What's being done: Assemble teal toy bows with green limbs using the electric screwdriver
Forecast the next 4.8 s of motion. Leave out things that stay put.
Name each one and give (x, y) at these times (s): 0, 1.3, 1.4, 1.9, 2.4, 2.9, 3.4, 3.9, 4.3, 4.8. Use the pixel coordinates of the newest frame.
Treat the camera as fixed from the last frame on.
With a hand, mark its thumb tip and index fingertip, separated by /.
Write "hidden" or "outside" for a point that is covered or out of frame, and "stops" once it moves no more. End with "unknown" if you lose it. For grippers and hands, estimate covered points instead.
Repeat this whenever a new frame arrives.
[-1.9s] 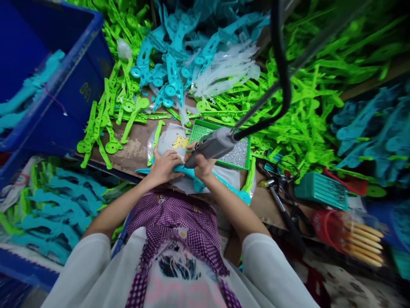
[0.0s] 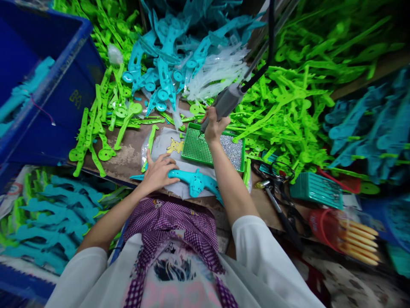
gray electric screwdriver: (224, 104) (231, 103) (230, 104) (229, 104) (231, 129) (233, 161) (246, 158) (272, 176) (263, 176) (287, 181)
left hand: (180, 180)/(179, 171) (179, 180)/(180, 171) (179, 180)/(180, 171) (179, 179)/(179, 171) (179, 180)/(179, 171) (179, 180)/(179, 171) (178, 179)/(179, 170) (179, 180)/(183, 171) (181, 179)/(182, 172) (202, 183)/(206, 171)
right hand: (212, 107)/(204, 112) (223, 104)/(210, 104) (221, 104)/(209, 106) (219, 105)/(209, 108) unknown

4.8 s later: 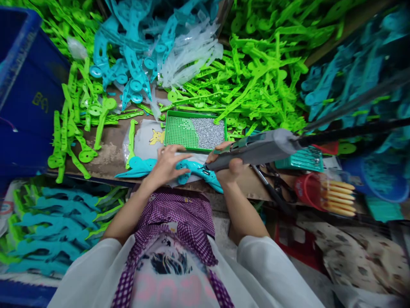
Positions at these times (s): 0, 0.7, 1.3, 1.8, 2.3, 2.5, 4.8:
gray electric screwdriver: (253, 150) (253, 150) (234, 151) (224, 153) (186, 130) (160, 102) (148, 112)
clear pack of yellow snacks: (340, 198) (340, 198) (340, 198) (340, 198) (340, 198) (340, 198) (374, 214)
left hand: (187, 169)/(189, 157) (200, 172)/(199, 172) (170, 172)/(176, 162) (171, 172)/(175, 162) (180, 173)/(176, 130) (169, 142)/(166, 126) (152, 127)/(135, 124)
right hand: (232, 162)/(217, 150) (229, 163)/(212, 150) (217, 159)/(208, 149) (205, 160)/(202, 156) (180, 147)/(172, 133) (215, 147)/(210, 134) (350, 207)/(379, 223)

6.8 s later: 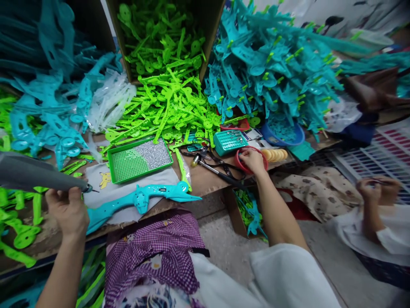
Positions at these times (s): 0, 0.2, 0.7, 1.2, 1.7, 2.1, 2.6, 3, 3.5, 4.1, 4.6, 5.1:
gray electric screwdriver: (40, 176) (26, 177) outside outside outside outside outside outside outside outside (46, 168) (119, 133)
teal toy bow with green limbs: (141, 198) (141, 198) (141, 198) (141, 198) (137, 201) (132, 201) (135, 201) (141, 200) stops
small teal battery cover: hidden (245, 151) (219, 159) (190, 168) (153, 179) (148, 200) (156, 177) (159, 191) (158, 191) hidden hidden (160, 193)
small teal plastic piece: hidden (244, 155) (167, 173) stops
left hand: (80, 186)/(64, 188) (79, 189)/(63, 189) (83, 216)/(62, 208) (55, 188)/(52, 185) (141, 202)/(139, 192) (148, 206)/(145, 201) (139, 210)/(136, 201) (122, 209)/(121, 199) (122, 209)/(121, 200) (123, 210)/(123, 200) (122, 210)/(123, 200) (126, 209)/(122, 203)
right hand: (240, 155)/(240, 157) (247, 151)/(246, 154) (168, 174)/(167, 175) (166, 177)/(166, 174) (151, 183)/(155, 179) (149, 202)/(152, 198) (155, 181)/(157, 182) (157, 191)/(159, 192) (159, 193)/(156, 193) (147, 192)/(148, 186) (20, 183)/(34, 157) (113, 133)/(115, 140)

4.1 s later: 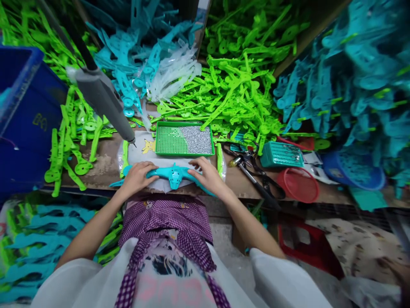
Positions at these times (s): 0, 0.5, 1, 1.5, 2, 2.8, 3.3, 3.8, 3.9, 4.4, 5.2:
gray electric screwdriver: (104, 103) (134, 114) (192, 105) (197, 107) (217, 103) (224, 153) (217, 156) (195, 104) (196, 106) (194, 106) (268, 138)
right hand: (188, 170)/(189, 165) (113, 121)/(119, 102) (184, 103)/(176, 111) (191, 106)/(181, 111) (214, 108)/(194, 107) (220, 162)/(201, 155) (208, 166)/(197, 162) (193, 107)/(180, 111) (189, 104)/(177, 109) (188, 106)/(178, 110) (257, 145)/(222, 137)

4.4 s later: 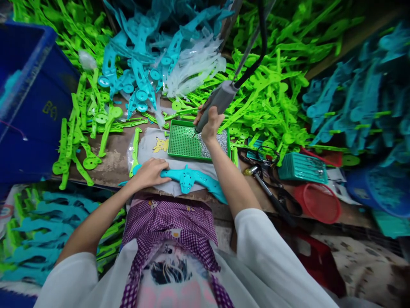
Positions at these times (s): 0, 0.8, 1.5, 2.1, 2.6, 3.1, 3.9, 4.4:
gray electric screwdriver: (216, 105) (325, 160) (321, 192) (274, 141) (236, 115) (141, 84) (141, 84) (180, 89)
teal toy bow with green limbs: (186, 179) (186, 179) (187, 177) (179, 177) (174, 178) stops
left hand: (170, 179)/(168, 172) (169, 180)/(169, 170) (241, 195)/(239, 202) (234, 200)/(231, 202) (226, 195)/(221, 193) (224, 193)/(218, 191) (221, 190)/(213, 189) (218, 188)/(213, 186)
right hand: (213, 106)/(199, 109) (313, 169)/(254, 147) (316, 206)/(268, 171) (277, 157)/(252, 159) (234, 138)/(229, 127) (242, 166)/(233, 167) (250, 146)/(245, 136) (159, 98)/(164, 71)

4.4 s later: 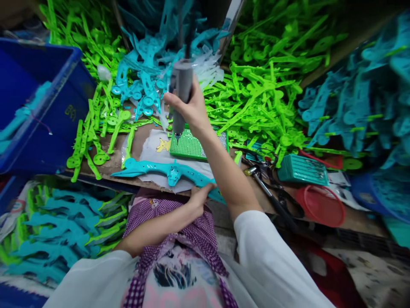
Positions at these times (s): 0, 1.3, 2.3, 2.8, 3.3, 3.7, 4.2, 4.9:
gray electric screwdriver: (181, 94) (264, 167) (238, 119) (212, 108) (211, 108) (272, 158) (236, 157) (248, 129)
left hand: (217, 185)/(212, 184) (216, 184)/(213, 186) (189, 199)/(192, 193) (155, 170)/(157, 163) stops
right hand: (163, 98)/(168, 79) (256, 177)/(228, 162) (229, 115)/(213, 118) (206, 108)/(196, 113) (207, 105)/(195, 109) (269, 161)/(239, 150) (235, 165)/(217, 156) (235, 138)/(208, 122)

